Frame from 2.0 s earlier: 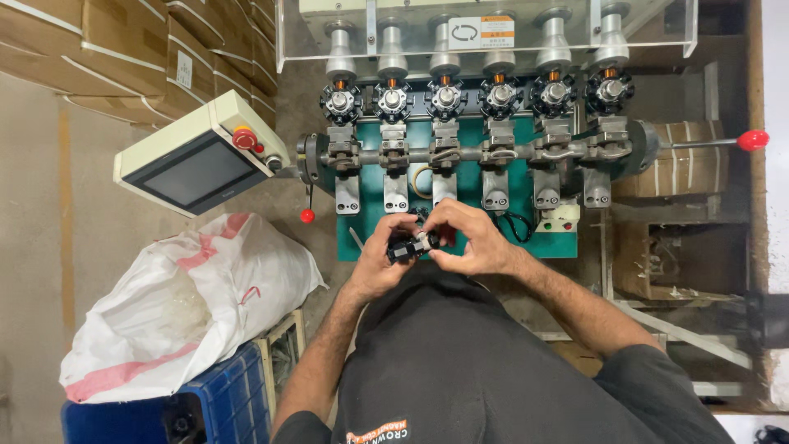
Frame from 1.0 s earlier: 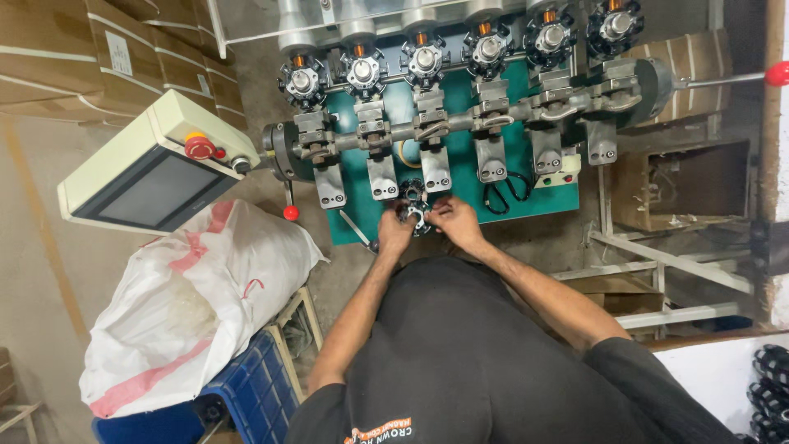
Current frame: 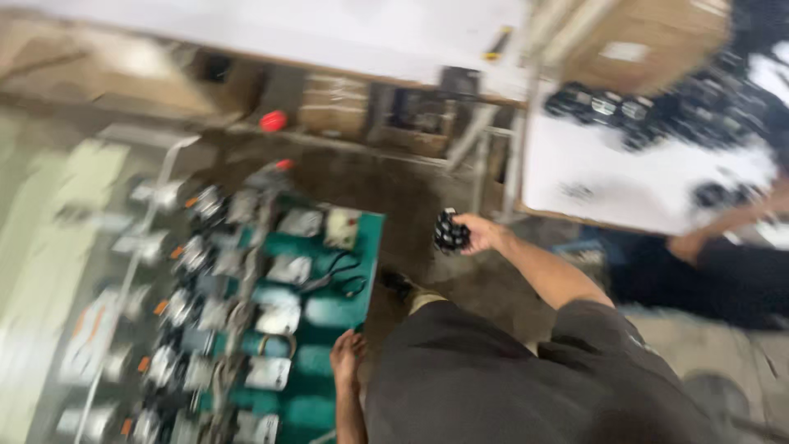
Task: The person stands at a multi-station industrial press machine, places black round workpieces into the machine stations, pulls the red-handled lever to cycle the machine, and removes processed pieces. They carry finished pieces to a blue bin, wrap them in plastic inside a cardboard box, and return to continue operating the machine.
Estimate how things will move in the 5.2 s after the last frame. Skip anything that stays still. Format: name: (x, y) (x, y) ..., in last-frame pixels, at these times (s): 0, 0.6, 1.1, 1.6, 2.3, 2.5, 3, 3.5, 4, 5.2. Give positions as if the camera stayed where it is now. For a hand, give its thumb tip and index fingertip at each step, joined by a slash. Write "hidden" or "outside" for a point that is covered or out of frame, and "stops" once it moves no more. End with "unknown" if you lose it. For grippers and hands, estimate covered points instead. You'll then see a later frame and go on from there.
black round stator core: (450, 232) (614, 144) hidden hidden hidden hidden hidden hidden hidden hidden
left hand: (351, 328)/(354, 322) (372, 282)/(374, 281) (334, 330)/(339, 327) (424, 443)/(428, 437) outside outside outside outside outside outside
right hand: (443, 216)/(440, 231) (613, 147)/(608, 145) (393, 187)/(391, 191) (328, 369)/(330, 370) outside outside outside outside outside outside

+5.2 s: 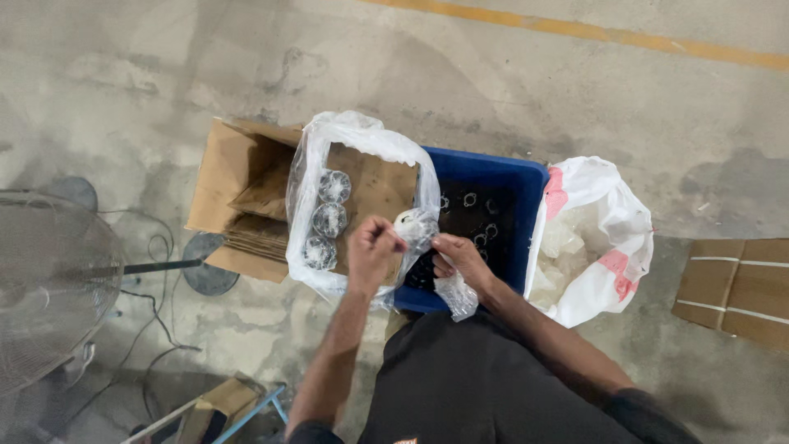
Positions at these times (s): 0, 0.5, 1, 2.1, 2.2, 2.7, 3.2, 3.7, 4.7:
stator core in clear plastic wrap: (329, 220) (329, 220) (329, 220) (329, 220) (329, 220) (332, 214) (402, 231) (442, 272) hidden
bunch of empty clear plastic wrappers: (456, 294) (473, 277) (485, 263) (466, 277) (478, 289) (474, 258) (447, 293) (477, 297) (492, 278)
left hand: (393, 230)/(394, 231) (360, 215)/(359, 213) (334, 183)/(327, 183) (381, 247)/(380, 248) (342, 224)/(338, 224) (322, 217)/(319, 219) (369, 224)/(374, 228) (434, 280)/(434, 285) (313, 255)/(306, 254)
right hand: (436, 240)/(437, 248) (470, 262)/(477, 266) (475, 263)/(488, 266) (468, 265)/(469, 267) (472, 270)/(474, 272) (475, 254)/(477, 252) (421, 262)/(413, 235) (458, 247)/(454, 253) (485, 264)/(486, 266)

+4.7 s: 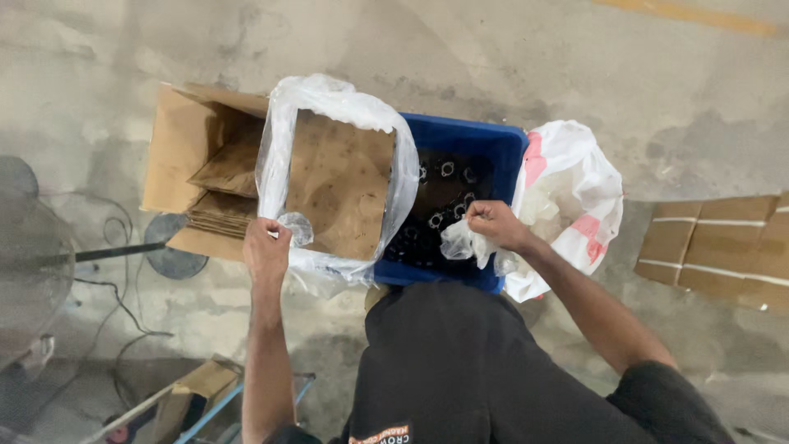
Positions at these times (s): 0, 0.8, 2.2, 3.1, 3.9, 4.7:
stator core in clear plastic wrap: (295, 229) (400, 217) hidden hidden hidden hidden
bunch of empty clear plastic wrappers: (471, 243) (435, 263) (677, 193) hidden hidden hidden
brown cardboard divider sheet: (338, 186) (338, 186) (327, 193) (114, 216) hidden hidden
left hand: (284, 227)/(276, 227) (374, 222)/(373, 224) (304, 242)/(288, 251) (83, 303)/(63, 319) (402, 226)/(402, 220) (431, 230)/(438, 214)
right hand: (464, 229)/(465, 232) (424, 220)/(411, 219) (645, 202)/(651, 196) (542, 193)/(537, 188) (515, 211)/(510, 208) (447, 229)/(447, 218)

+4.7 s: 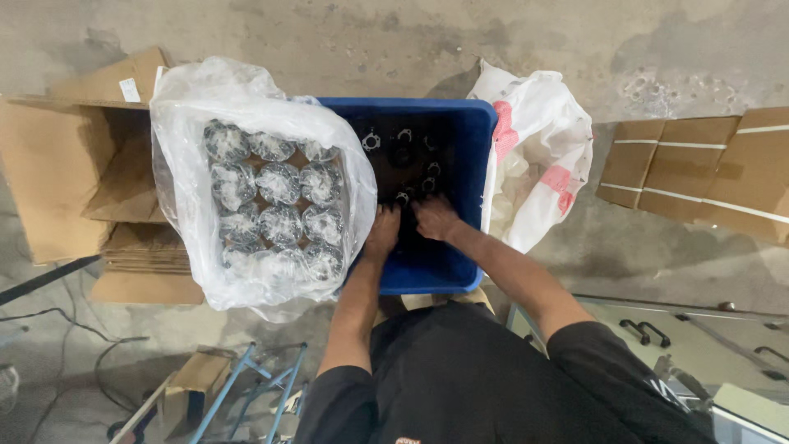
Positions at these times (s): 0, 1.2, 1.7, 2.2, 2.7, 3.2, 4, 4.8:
black round stator core: hidden hidden hidden (504, 283) hidden hidden outside outside
left hand: (394, 218)/(399, 198) (410, 192)/(402, 167) (380, 164)/(365, 142) (387, 137)/(385, 129) (396, 148)/(394, 139) (464, 184)/(457, 172) outside outside
right hand: (411, 219)/(410, 204) (384, 121)/(374, 94) (401, 142)/(391, 115) (498, 301)/(526, 272) (421, 410)/(429, 412) outside outside outside

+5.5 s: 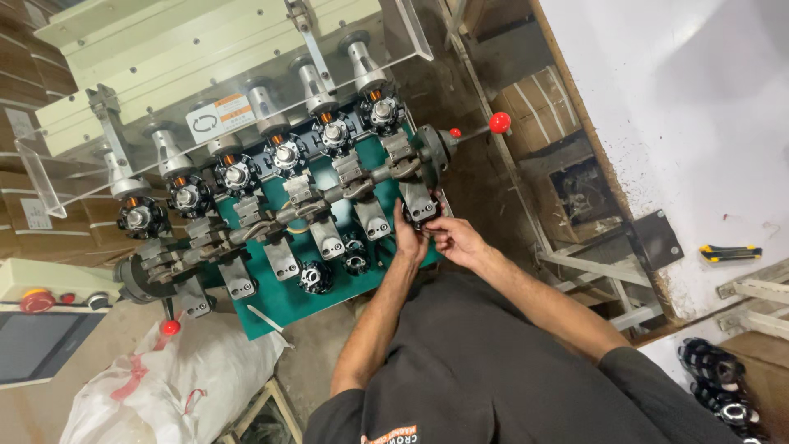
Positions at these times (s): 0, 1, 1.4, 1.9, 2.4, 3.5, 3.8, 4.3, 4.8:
black round stator core: (355, 261) (368, 256) (379, 250) (381, 232) (375, 231) stops
black round stator core: (353, 247) hidden hidden hidden hidden (335, 249) (337, 250) (330, 249) (330, 249)
black round stator core: (313, 277) (313, 277) (313, 277) (313, 277) (313, 277) (313, 277) (313, 277) (313, 276) (297, 273)
left hand: (397, 196)/(429, 190) (359, 251)/(357, 239) (355, 223)/(369, 220) (358, 211)/(387, 204) (373, 248)/(359, 221) (327, 226)/(356, 221) (329, 232)/(358, 223) (335, 272)/(313, 255) (285, 263)/(292, 250)
right hand: (429, 224)/(429, 225) (388, 253)/(383, 261) (390, 252)/(389, 256) (390, 241)/(387, 243) (418, 256)/(413, 258) (350, 257)/(350, 256) (361, 262)/(360, 261) (367, 274)/(365, 275) (321, 274)/(318, 276)

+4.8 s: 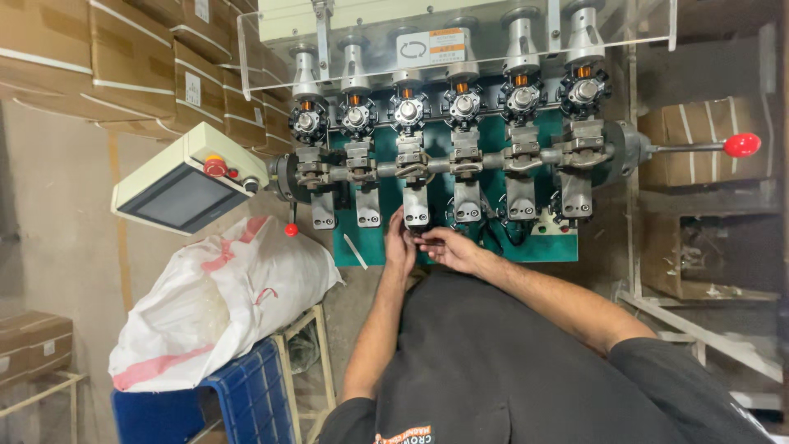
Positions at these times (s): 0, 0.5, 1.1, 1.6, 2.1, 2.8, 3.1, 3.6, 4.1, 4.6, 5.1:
black round stator core: hidden hidden hidden hidden (406, 245) (370, 226) stops
black round stator core: hidden hidden hidden hidden hidden (418, 237) (418, 237) (418, 237) (418, 241) (338, 232) (337, 223)
left hand: (398, 211)/(406, 201) (408, 199)/(438, 200) (413, 202)/(433, 204) (427, 247)/(427, 226) (408, 248)/(406, 231) (373, 202)/(401, 204) (373, 209)/(401, 211) (411, 229)/(407, 215) (417, 223)/(426, 228) (331, 212)/(359, 210) (340, 202)/(369, 205)
right hand: (427, 234)/(422, 235) (425, 236)/(425, 235) (434, 259)/(429, 254) (452, 247)/(450, 248) (418, 253)/(416, 248) (386, 238)/(386, 239) (383, 241)/(387, 240) (447, 277)/(443, 275) (424, 255)/(427, 246) (357, 236)/(356, 236) (351, 236)/(348, 239)

